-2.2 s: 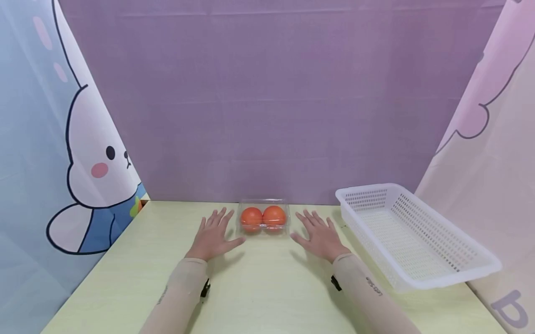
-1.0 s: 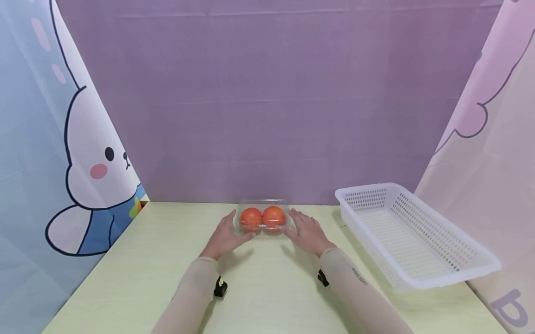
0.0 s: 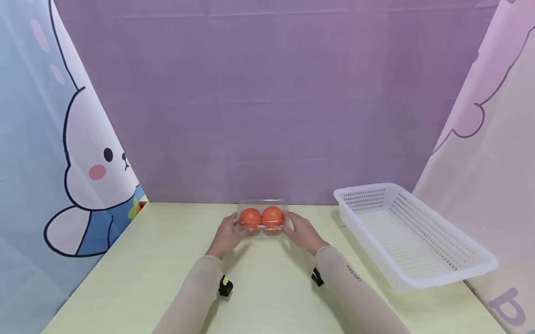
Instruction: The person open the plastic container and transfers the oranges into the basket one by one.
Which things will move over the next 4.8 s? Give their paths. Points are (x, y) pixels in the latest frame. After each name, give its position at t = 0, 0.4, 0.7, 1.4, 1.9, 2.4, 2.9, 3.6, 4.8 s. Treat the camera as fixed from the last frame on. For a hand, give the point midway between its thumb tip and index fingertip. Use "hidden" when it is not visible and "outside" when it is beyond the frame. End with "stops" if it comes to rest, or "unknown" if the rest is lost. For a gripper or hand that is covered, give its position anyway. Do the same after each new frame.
clear plastic clamshell container: (262, 218) (261, 218) (262, 219) (264, 223) (266, 224) (267, 225) stops
orange: (273, 218) (272, 218) (273, 219) (276, 222) (277, 225) (278, 226) stops
left hand: (242, 221) (241, 221) (242, 222) (243, 226) (245, 228) (245, 230) stops

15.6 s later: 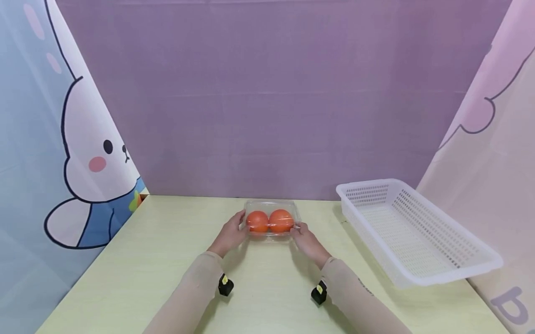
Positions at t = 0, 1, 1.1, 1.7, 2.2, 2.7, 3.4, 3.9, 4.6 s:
left hand: (246, 217) (245, 209) (246, 208) (245, 201) (245, 194) (246, 192) (245, 192) (241, 210) (241, 216)

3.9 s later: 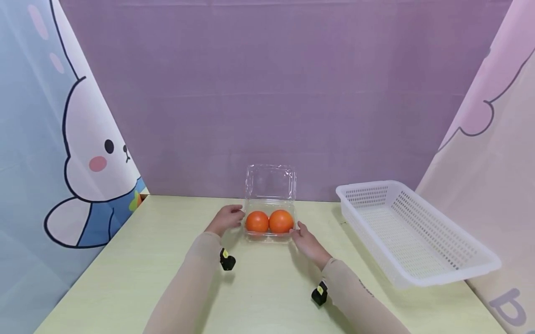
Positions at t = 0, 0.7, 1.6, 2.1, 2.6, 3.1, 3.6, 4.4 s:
clear plastic clamshell container: (270, 215) (270, 216) (270, 219) (270, 221) (270, 223) (270, 225) stops
orange: (281, 222) (281, 222) (282, 226) (282, 228) (282, 231) (283, 232) stops
left hand: (241, 210) (241, 217) (242, 220) (241, 223) (241, 226) (242, 228) stops
right hand: (294, 226) (293, 224) (294, 229) (294, 231) (295, 234) (295, 237) stops

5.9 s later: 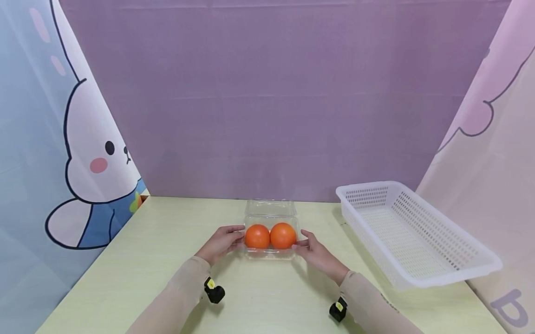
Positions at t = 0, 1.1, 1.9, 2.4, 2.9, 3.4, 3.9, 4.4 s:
right hand: (296, 239) (293, 230) (283, 229) (279, 229) (276, 231) (273, 232) stops

